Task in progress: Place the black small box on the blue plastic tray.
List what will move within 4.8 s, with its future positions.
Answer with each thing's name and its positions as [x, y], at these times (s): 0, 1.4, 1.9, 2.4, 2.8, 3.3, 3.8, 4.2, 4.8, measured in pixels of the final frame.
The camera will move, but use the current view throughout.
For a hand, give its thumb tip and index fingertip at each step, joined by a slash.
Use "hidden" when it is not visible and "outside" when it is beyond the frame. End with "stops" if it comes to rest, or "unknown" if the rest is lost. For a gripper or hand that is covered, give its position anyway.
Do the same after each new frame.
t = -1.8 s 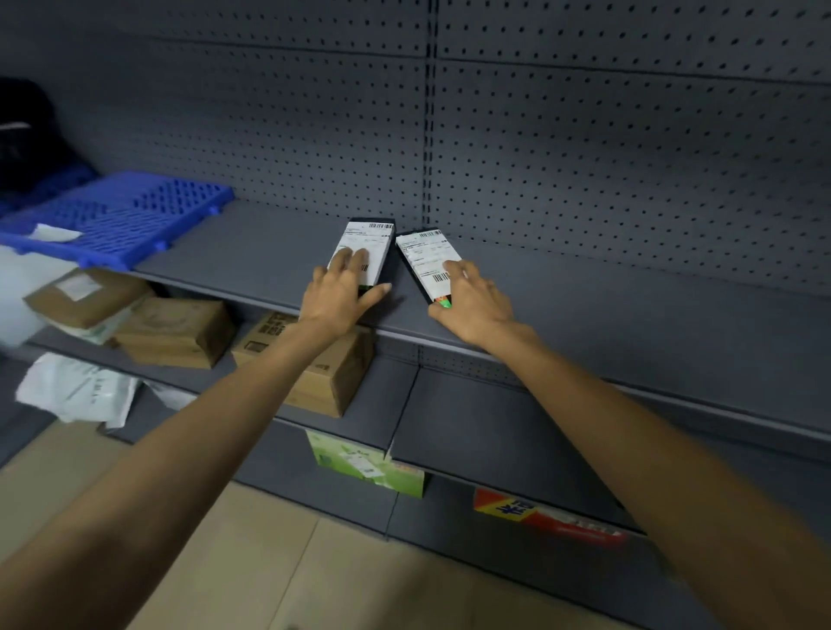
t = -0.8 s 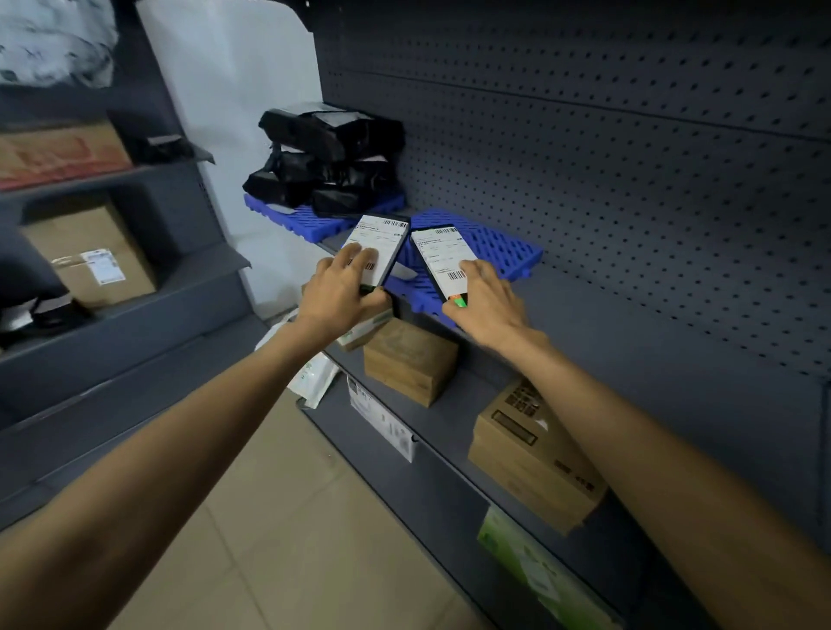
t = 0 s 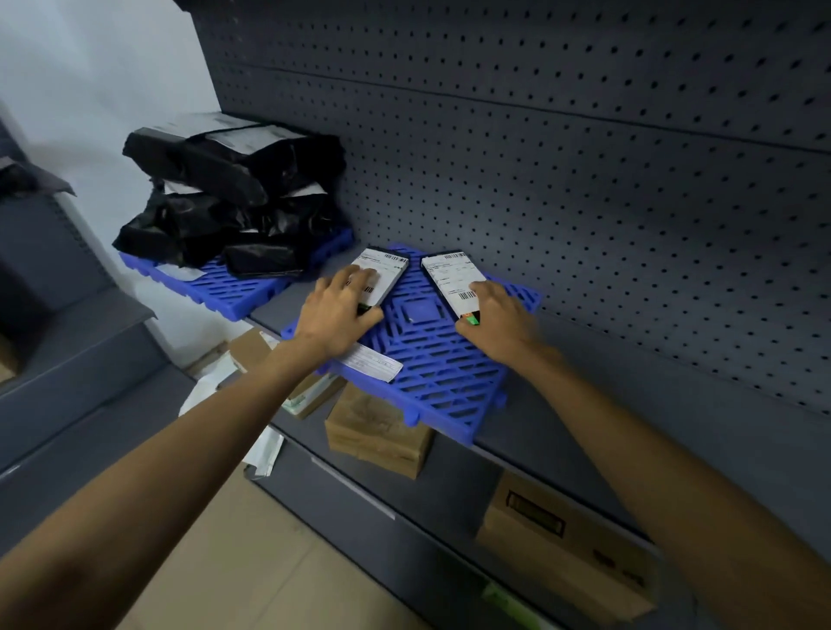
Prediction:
small black box with white label: [458, 283] hidden hidden hidden hidden hidden hidden hidden [488, 315]
left hand: [376, 310]/[369, 271] outside unknown

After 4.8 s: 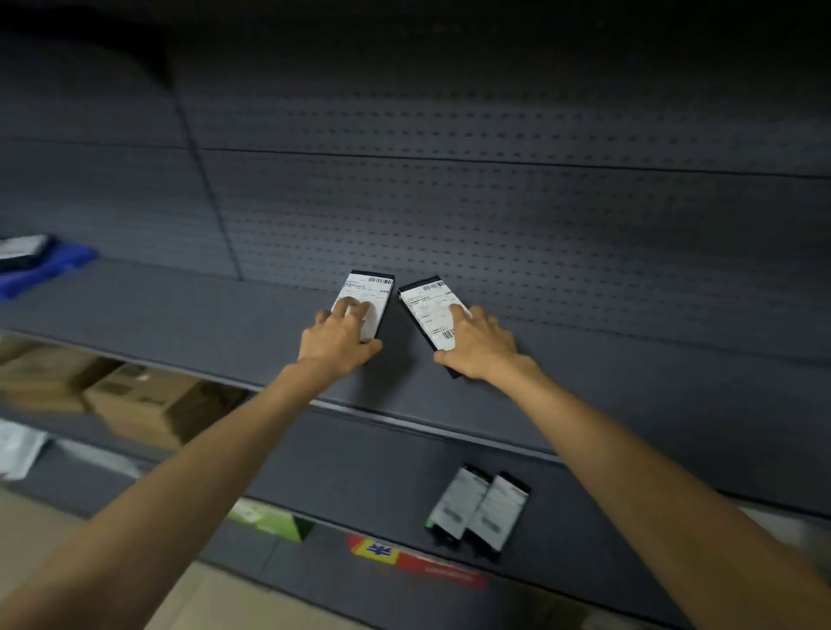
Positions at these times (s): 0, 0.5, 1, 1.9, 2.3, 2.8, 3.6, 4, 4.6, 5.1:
small black box with white label: [362, 304] [11, 324] outside outside outside outside hidden hidden hidden hidden
small black box with white label: [436, 316] [105, 314] outside outside outside stops
left hand: [378, 342]/[368, 305] [46, 359]/[20, 323] outside outside outside outside [56, 404]/[89, 384] [180, 538]/[217, 519] [383, 524]/[401, 517] [443, 539]/[454, 522]
right hand: [435, 357]/[455, 312] [104, 358]/[126, 304] outside outside outside/[9, 236] outside/[18, 258] [71, 488]/[120, 459] outside outside/[425, 612] [491, 594]/[502, 570]

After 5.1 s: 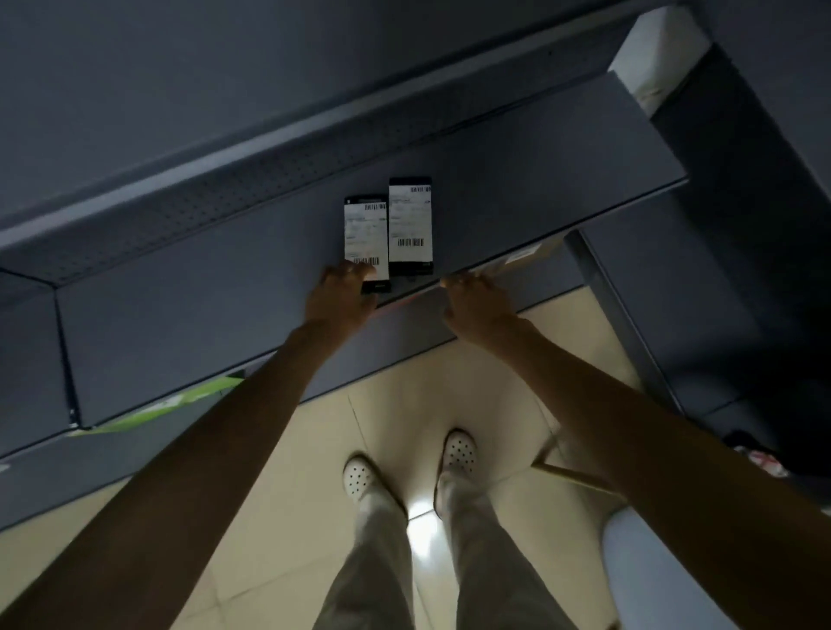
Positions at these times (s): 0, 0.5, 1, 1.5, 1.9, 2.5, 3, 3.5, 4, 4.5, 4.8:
small black box with white label: [366, 240] [366, 239] [358, 248] [338, 270] [205, 360] outside hidden hidden hidden hidden hidden
small black box with white label: [410, 226] [413, 223] [423, 234] [397, 259] [266, 334] outside hidden hidden hidden hidden hidden
left hand: [371, 295]/[371, 269] [396, 288]/[363, 255] [389, 287]/[347, 248] [355, 315]/[320, 278] [238, 408]/[186, 381] outside unknown
right hand: [449, 306]/[447, 277] [407, 281]/[407, 244] [397, 289]/[415, 240] [394, 306]/[404, 262] [286, 380]/[278, 329] outside unknown

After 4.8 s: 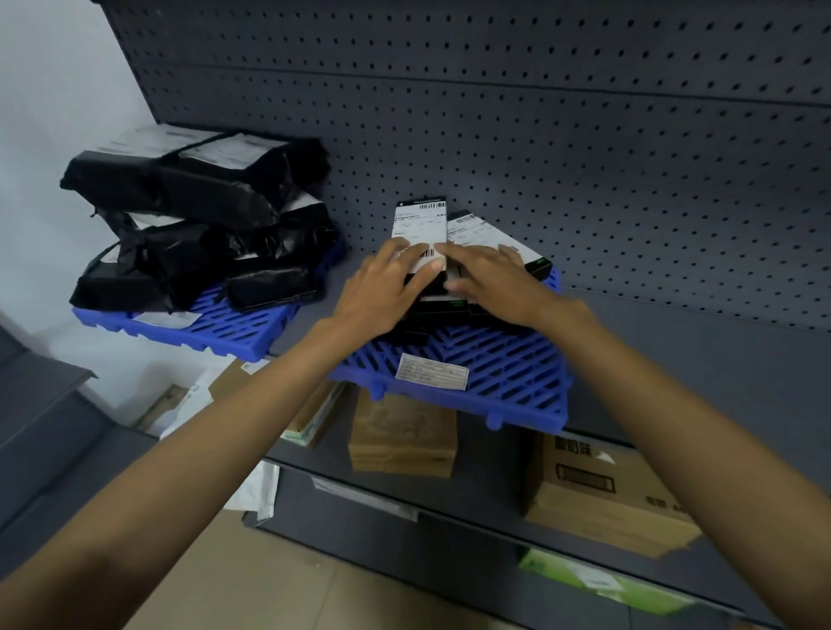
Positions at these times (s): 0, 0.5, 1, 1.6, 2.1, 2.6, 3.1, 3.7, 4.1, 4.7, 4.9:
small black box with white label: [419, 238] [427, 247] [421, 260] [415, 257] [402, 260] [407, 261] [430, 246] [437, 246] [443, 245] stops
small black box with white label: [493, 244] [493, 244] [493, 244] [493, 244] [493, 244] [493, 244] [493, 244] [514, 252] [521, 254] [515, 254] [510, 247]
left hand: [436, 264]/[426, 245] [454, 280]/[444, 249] [438, 294]/[432, 247] [420, 310]/[393, 249] [401, 312]/[379, 258] [396, 326]/[388, 267] [413, 301]/[409, 251] [408, 285]/[423, 241] [415, 283]/[426, 240] [477, 272]/[463, 253] [470, 272]/[464, 252]
right hand: [446, 280]/[439, 241] [464, 291]/[459, 243] [452, 313]/[451, 256] [444, 308]/[445, 249] [429, 314]/[426, 254] [425, 330]/[429, 258] [441, 304]/[456, 251] [440, 288]/[464, 259] [447, 287]/[467, 252] [508, 321]/[522, 261] [494, 323]/[504, 258]

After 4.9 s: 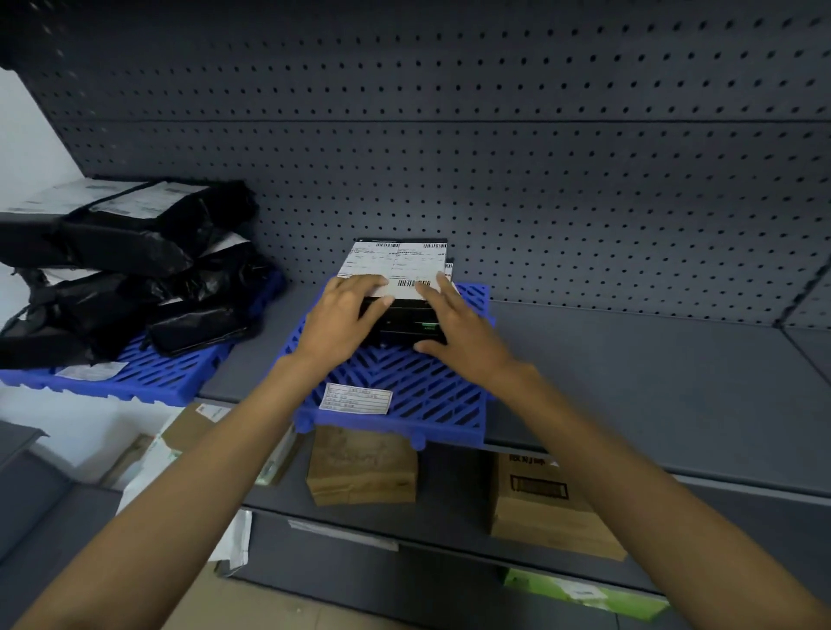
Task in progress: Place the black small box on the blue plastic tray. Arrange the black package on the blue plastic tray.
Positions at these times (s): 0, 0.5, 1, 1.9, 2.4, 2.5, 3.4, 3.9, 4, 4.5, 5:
black plastic package with white label: [47, 218] [47, 218] [47, 218] [47, 218] [47, 218] [47, 218] [68, 211] [46, 216] [43, 216] [52, 226] [63, 235]
black plastic package with white label: [153, 221] [153, 221] [153, 221] [153, 221] [153, 221] [153, 221] [164, 208] [141, 213] [137, 211] [161, 206] [170, 214]
left hand: [387, 297]/[383, 278] [387, 306]/[383, 283] [359, 327]/[351, 285] [345, 328]/[356, 282] [348, 304]/[355, 274] [324, 293]/[325, 266] [50, 230]/[47, 205] [23, 235]/[28, 215] [18, 238]/[19, 215] [89, 244]/[73, 225] [91, 304]/[20, 230]
right hand: [415, 344]/[420, 281] [435, 353]/[423, 283] [421, 350]/[415, 282] [409, 331]/[397, 284] [425, 291]/[395, 276] [403, 267]/[372, 257] [89, 245]/[99, 196] [93, 243]/[59, 202] [93, 240]/[57, 205] [182, 237]/[123, 205] [114, 296]/[39, 217]

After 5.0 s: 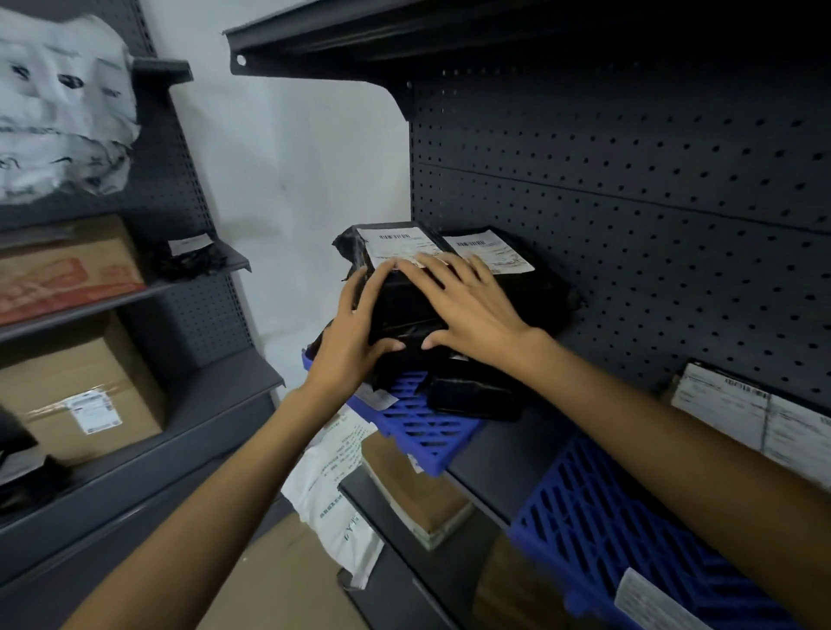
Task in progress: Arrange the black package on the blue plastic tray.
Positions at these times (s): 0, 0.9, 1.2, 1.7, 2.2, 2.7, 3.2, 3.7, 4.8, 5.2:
black plastic package with white label: [403, 269] [353, 257] [348, 258] [352, 259] [366, 250] [369, 246] [375, 246] [393, 242] stops
black plastic package with white label: [500, 269] [500, 269] [500, 269] [500, 269] [500, 269] [500, 269] [500, 269] [500, 269] [511, 280] [516, 282]
left hand: [403, 341]/[388, 263] [325, 312]/[323, 255] [324, 314]/[322, 255] [327, 345]/[306, 273] [336, 322]/[319, 257] [343, 323]/[320, 254] [348, 321]/[341, 257] [358, 308]/[354, 247] [465, 299]/[487, 268] [528, 337]/[515, 291]
right hand: [422, 341]/[404, 255] [351, 318]/[349, 248] [350, 321]/[343, 246] [344, 366]/[352, 275] [382, 350]/[366, 262] [376, 339]/[362, 243] [378, 333]/[354, 247] [391, 326]/[369, 242] [560, 299]/[565, 270] [545, 358]/[551, 280]

